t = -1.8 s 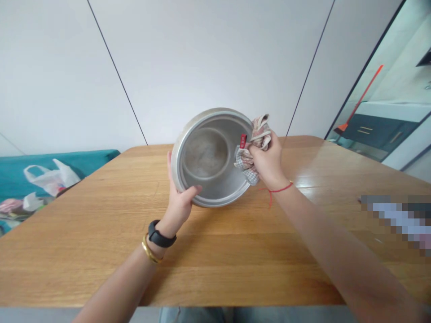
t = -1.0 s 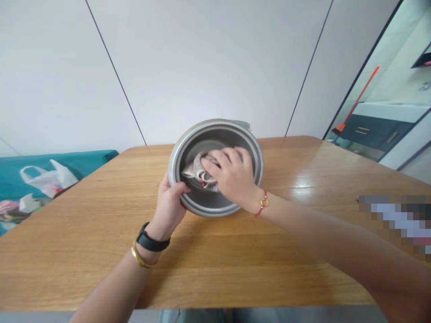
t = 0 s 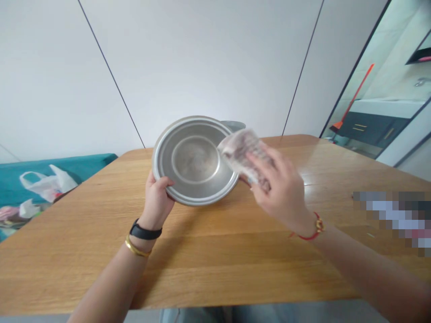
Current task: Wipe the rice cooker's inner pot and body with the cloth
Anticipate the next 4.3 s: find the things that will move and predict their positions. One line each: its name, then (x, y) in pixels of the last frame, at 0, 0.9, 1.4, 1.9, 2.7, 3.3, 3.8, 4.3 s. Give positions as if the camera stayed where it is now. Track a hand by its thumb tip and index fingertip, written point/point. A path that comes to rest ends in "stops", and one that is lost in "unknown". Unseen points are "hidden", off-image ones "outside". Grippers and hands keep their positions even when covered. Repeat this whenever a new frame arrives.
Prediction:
metal inner pot: (197, 161) (224, 177) (206, 184) (207, 151) (204, 167) (200, 157) (220, 156) (217, 172)
checkered cloth: (244, 154) (255, 144) (225, 157) (252, 144) (223, 152) (235, 150) (251, 158) (267, 165)
left hand: (174, 181)/(169, 166) (209, 175)/(200, 185) (207, 164)/(198, 176) (178, 148)/(188, 147) (183, 151)/(199, 149) (172, 154)/(183, 145) (207, 163)/(195, 179) (218, 203)/(213, 207)
right hand: (245, 178)/(240, 160) (249, 142)/(246, 135) (215, 172)/(209, 154) (252, 134)/(237, 127) (221, 162)/(211, 144) (229, 169)/(239, 145) unknown

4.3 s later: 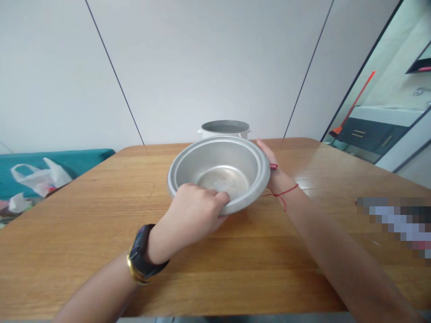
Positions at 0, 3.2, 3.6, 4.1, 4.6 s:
metal inner pot: (220, 172) (285, 145) stops
white rice cooker body: (225, 130) (211, 149) (212, 155) (228, 162) (221, 155)
checkered cloth: (273, 167) (287, 194) (286, 180) (258, 150) (249, 143)
left hand: (221, 205)/(216, 209) (186, 151)/(184, 147) (185, 168)/(183, 153) (205, 175)/(200, 146) (197, 153)/(194, 133)
right hand: (252, 135)/(234, 147) (270, 169)/(292, 157) (293, 178)/(289, 172) (252, 168)/(245, 161) (249, 159)/(238, 154)

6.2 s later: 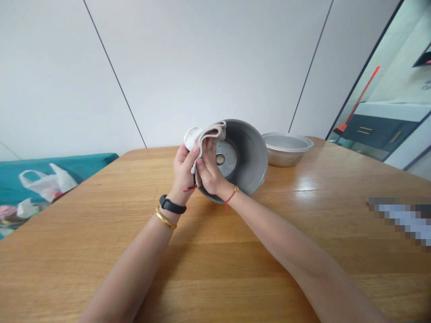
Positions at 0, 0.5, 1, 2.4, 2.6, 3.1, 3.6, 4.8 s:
checkered cloth: (207, 142) (231, 113) (220, 141) (214, 153) (213, 153) (223, 180) (224, 192) (260, 153)
left hand: (200, 145)/(201, 138) (201, 158)/(196, 139) (198, 159)/(193, 144) (203, 160)/(197, 145) (199, 160)/(194, 145) (200, 159)/(194, 145) (205, 160)/(200, 143) unknown
right hand: (193, 157)/(190, 136) (229, 131)/(222, 113) (220, 157)/(206, 160) (215, 166)/(205, 162) (218, 167)/(206, 164) (224, 176)/(222, 175) (217, 182)/(203, 182) (262, 152)/(256, 145)

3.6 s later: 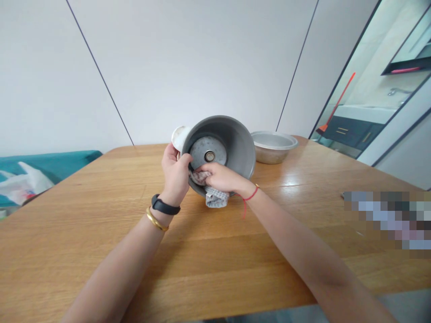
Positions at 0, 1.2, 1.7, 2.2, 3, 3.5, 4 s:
white rice cooker body: (218, 156) hidden (204, 155) (208, 155) (217, 161) (213, 167) (214, 157)
checkered cloth: (212, 189) (248, 151) (243, 149) (248, 149) (251, 134) (247, 147) (246, 157)
right hand: (206, 180)/(192, 180) (249, 149)/(243, 143) (240, 141)/(242, 131) (240, 150)/(248, 131) (247, 145)/(250, 133) (246, 140)/(245, 136) (224, 168)/(234, 148)

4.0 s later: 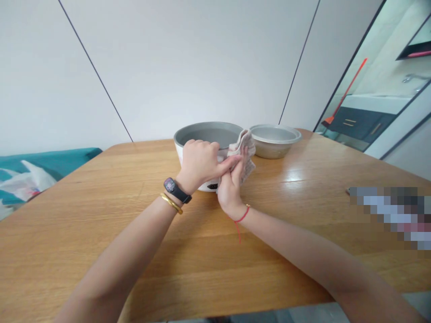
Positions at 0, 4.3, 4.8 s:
checkered cloth: (244, 152) (244, 195) (304, 180)
left hand: (237, 155)/(216, 161) (166, 139)/(178, 145) (165, 136)/(182, 139)
right hand: (221, 164)/(231, 143) (230, 214)/(223, 198) (256, 145)/(253, 148)

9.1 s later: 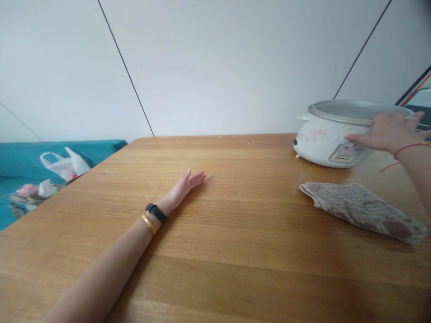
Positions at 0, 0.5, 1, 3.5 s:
left hand: (189, 169)/(206, 175) (186, 167)/(204, 172) (189, 168)/(205, 173) (198, 174)/(199, 175)

